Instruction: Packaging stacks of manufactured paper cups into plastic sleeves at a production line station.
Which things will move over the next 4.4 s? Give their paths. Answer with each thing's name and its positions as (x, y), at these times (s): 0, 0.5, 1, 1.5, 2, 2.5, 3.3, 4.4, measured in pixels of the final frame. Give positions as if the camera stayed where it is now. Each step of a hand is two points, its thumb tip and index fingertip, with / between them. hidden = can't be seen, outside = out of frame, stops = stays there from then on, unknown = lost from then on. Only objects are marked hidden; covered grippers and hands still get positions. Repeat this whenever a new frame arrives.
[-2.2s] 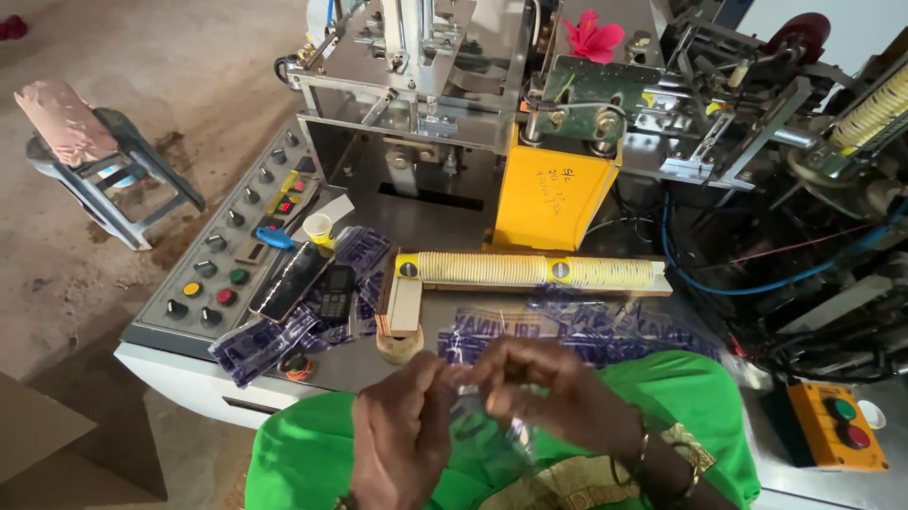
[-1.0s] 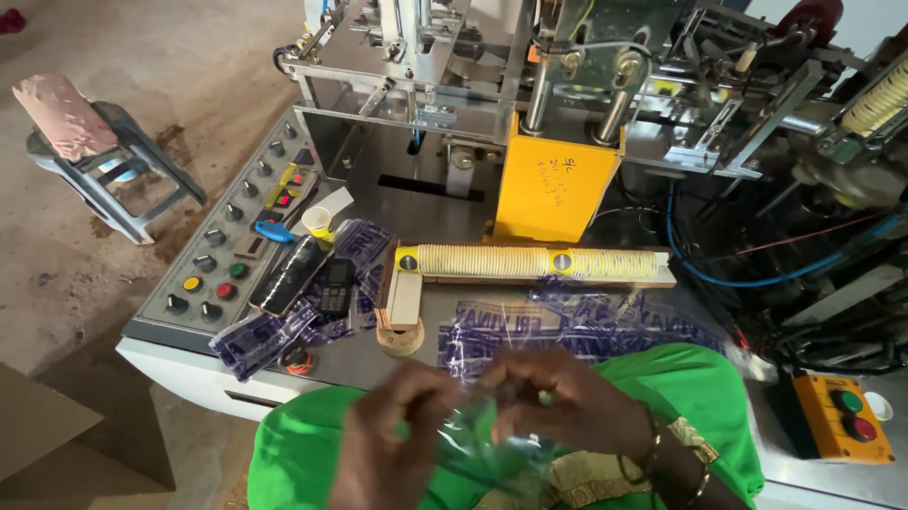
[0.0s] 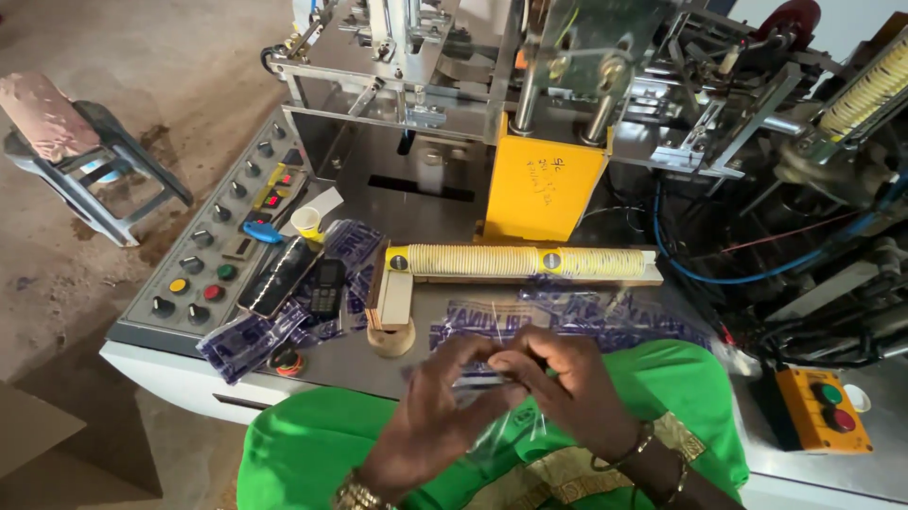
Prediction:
clear plastic sleeve with purple print: (499, 411) (501, 385) (515, 367) (511, 366) (499, 363) (497, 372) (496, 349) (427, 426)
left hand: (509, 384)/(505, 371) (497, 345)/(496, 338) (502, 343)/(503, 333) (502, 347)/(492, 329) (488, 354)/(484, 340) (477, 358)/(472, 337) (498, 403)/(499, 393) (380, 409)/(393, 389)
right hand: (513, 353)/(513, 356) (522, 375)/(534, 384) (536, 346)/(552, 369) (520, 372)/(555, 376) (509, 364)/(523, 334) (502, 377)/(501, 336) (529, 337)/(537, 328) (477, 290)/(489, 242)

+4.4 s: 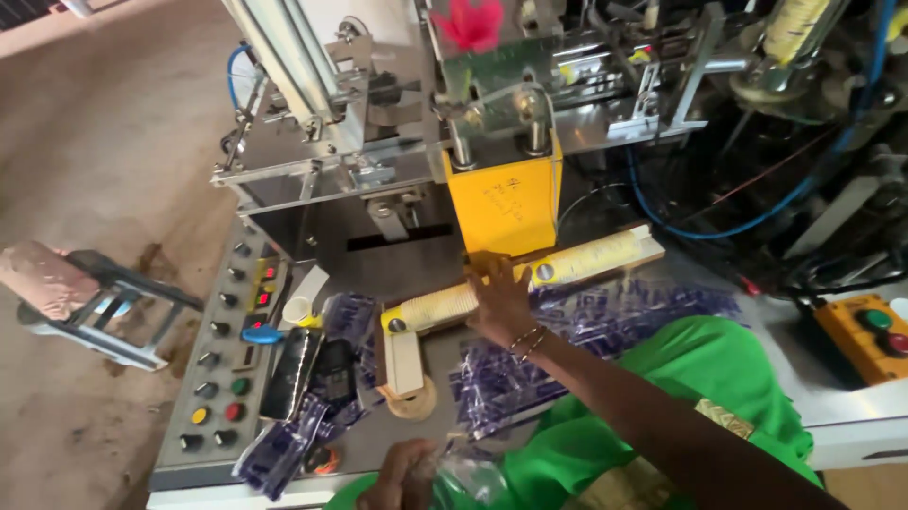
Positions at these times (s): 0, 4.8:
clear plastic sleeve with purple print: (465, 475) (406, 495)
left hand: (414, 472)/(421, 448) (410, 481)/(404, 459)
right hand: (474, 320)/(470, 269) outside/(440, 497)

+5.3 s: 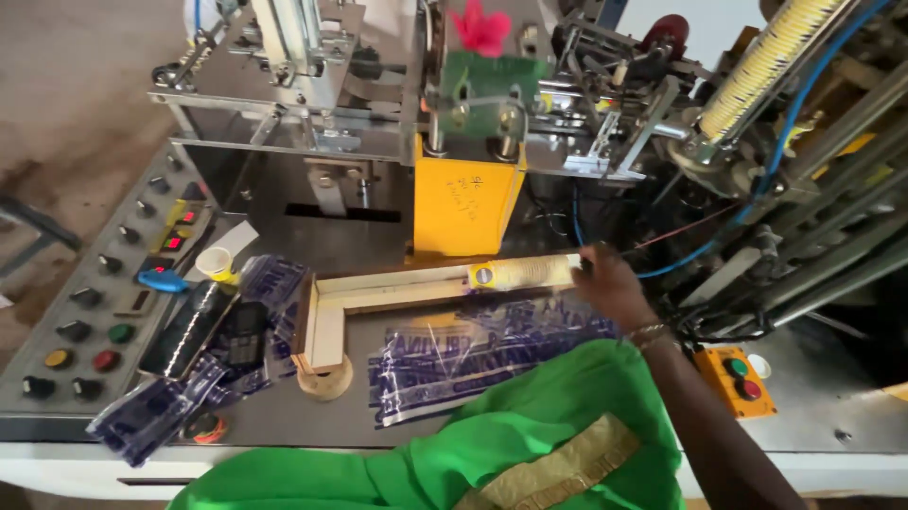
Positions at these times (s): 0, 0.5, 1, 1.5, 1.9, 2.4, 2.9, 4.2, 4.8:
stack of yellow paper cups: (522, 272) (366, 291) stops
clear plastic sleeve with purple print: hidden (460, 349) (469, 435) (412, 393) (415, 420) (333, 406) (434, 440) (409, 402) (419, 405)
right hand: (571, 269)/(579, 258) (478, 337)/(481, 309) (534, 406)/(534, 400) (583, 327)/(576, 326) (574, 325)/(556, 313) (483, 374)/(479, 370) (473, 345)/(480, 369) (458, 405)/(482, 404) (456, 395)/(444, 375)

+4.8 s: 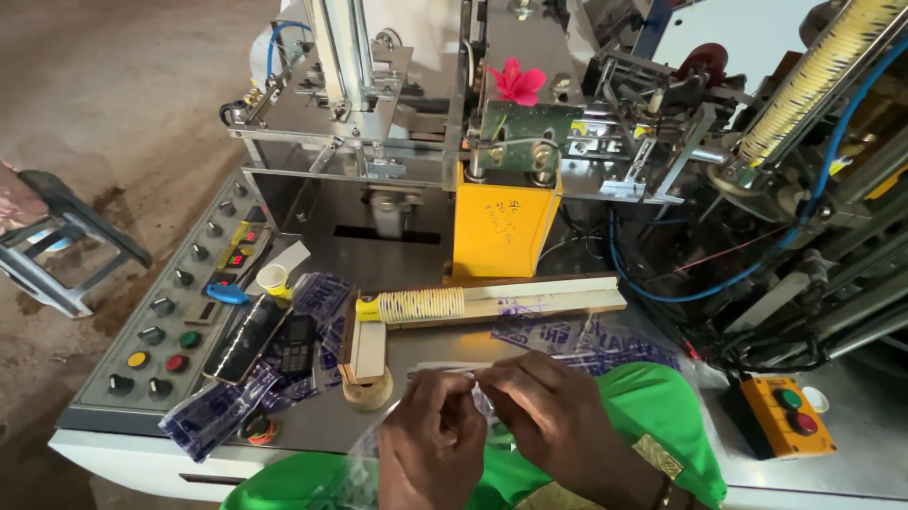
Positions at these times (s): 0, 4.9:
clear plastic sleeve with purple print: (461, 404) (418, 451)
left hand: (466, 404)/(465, 385) (407, 481)/(412, 476)
right hand: (496, 396)/(485, 375) (576, 282)/(584, 272)

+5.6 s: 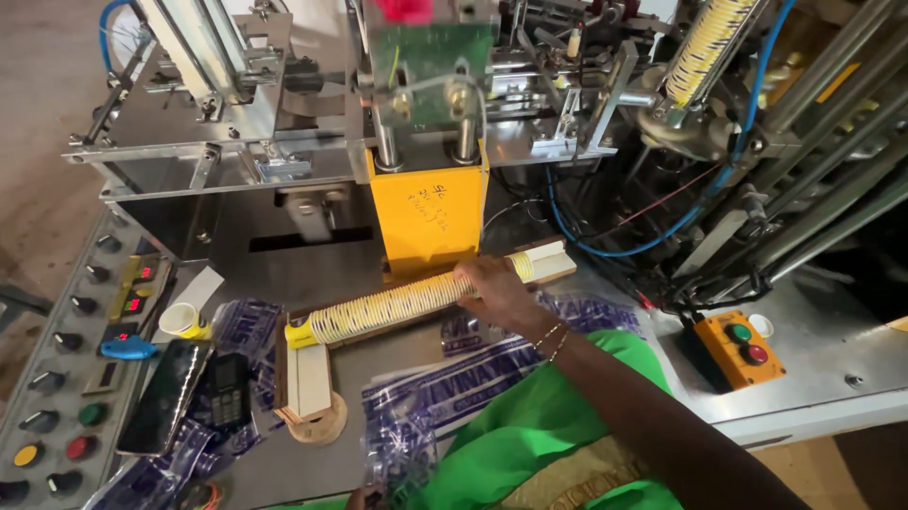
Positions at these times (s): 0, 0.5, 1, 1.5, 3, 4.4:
stack of yellow paper cups: (377, 307) (373, 310) (363, 311) outside outside (294, 333)
clear plastic sleeve with purple print: hidden hidden hidden (384, 436) (421, 505) (303, 389)
stack of yellow paper cups: (514, 266) (535, 266) (514, 281) stops
right hand: (463, 304)/(460, 278) (469, 295)/(449, 276) (406, 321)/(411, 280) (459, 500)/(432, 468) outside (443, 421)/(417, 415)

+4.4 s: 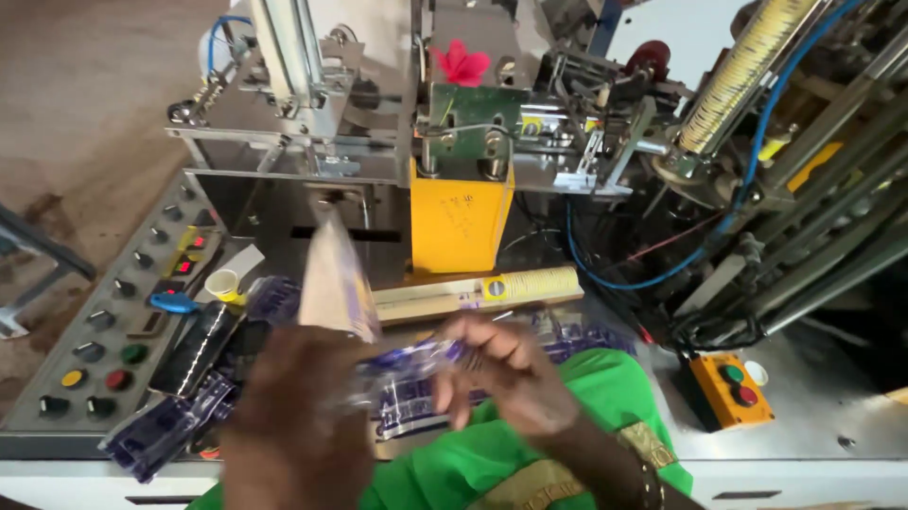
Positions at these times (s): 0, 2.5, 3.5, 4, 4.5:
clear plastic sleeve with purple print: (560, 336) (496, 333) (428, 385) (421, 412) (439, 419)
left hand: (365, 385)/(367, 351) (456, 464)/(433, 397) unknown
right hand: (453, 372)/(432, 364) (528, 343)/(526, 340) (579, 301)/(575, 306) (550, 313)/(550, 327) (523, 330)/(524, 346)

